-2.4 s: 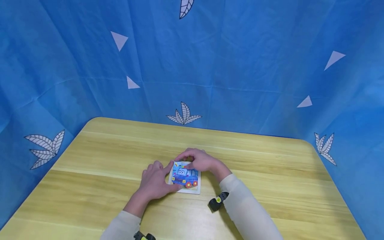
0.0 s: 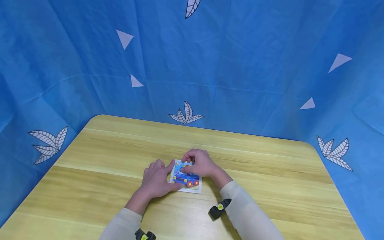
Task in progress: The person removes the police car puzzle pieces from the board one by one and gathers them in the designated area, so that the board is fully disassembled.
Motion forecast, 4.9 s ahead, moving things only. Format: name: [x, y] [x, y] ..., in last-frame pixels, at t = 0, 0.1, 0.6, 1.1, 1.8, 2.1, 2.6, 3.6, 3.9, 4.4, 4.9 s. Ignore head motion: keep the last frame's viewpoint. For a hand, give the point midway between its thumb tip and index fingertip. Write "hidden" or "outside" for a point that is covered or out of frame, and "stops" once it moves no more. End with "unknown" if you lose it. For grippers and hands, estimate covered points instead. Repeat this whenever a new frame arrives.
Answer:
light blue corner puzzle piece with yellow mark: [179, 165] [179, 165] [182, 164] [198, 164] [212, 167] [214, 166] [214, 167] hidden hidden [216, 164] [216, 164]
right hand: [183, 165] [183, 165] [186, 163] [203, 164] [216, 167] [217, 166] [217, 166] [197, 166] [192, 166] [190, 167] [190, 168]

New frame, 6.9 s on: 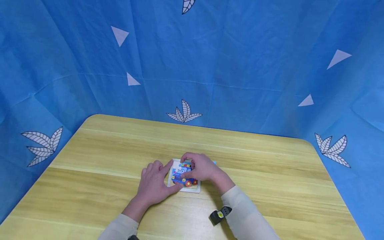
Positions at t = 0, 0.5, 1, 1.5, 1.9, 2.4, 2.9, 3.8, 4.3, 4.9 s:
puzzle piece with red and yellow siren: [187, 165] [187, 165] [187, 165] [187, 165] [187, 165] [187, 165] [187, 165] [189, 165] [205, 167] [224, 167]
right hand: [182, 169] [182, 169] [182, 170] [183, 169] [184, 169] [185, 169] [187, 165] [188, 166] [205, 168] [227, 168]

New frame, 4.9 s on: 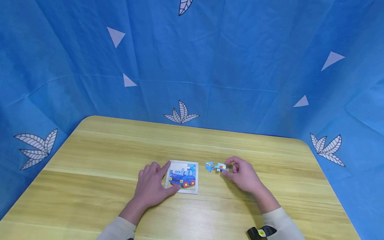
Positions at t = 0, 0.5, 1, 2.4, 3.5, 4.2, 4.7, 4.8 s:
right hand: [224, 168] [226, 167] [226, 166] [193, 169] stops

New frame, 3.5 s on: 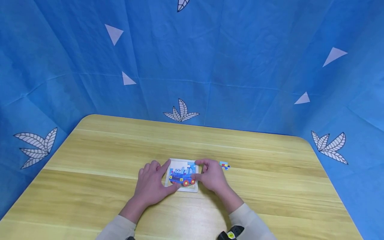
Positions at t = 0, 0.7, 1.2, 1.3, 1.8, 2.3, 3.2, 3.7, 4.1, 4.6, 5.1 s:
right hand: [194, 169] [195, 169] [195, 169] [195, 169] [195, 170] [194, 170] [196, 169] [196, 169] [196, 169] [190, 164] [191, 162]

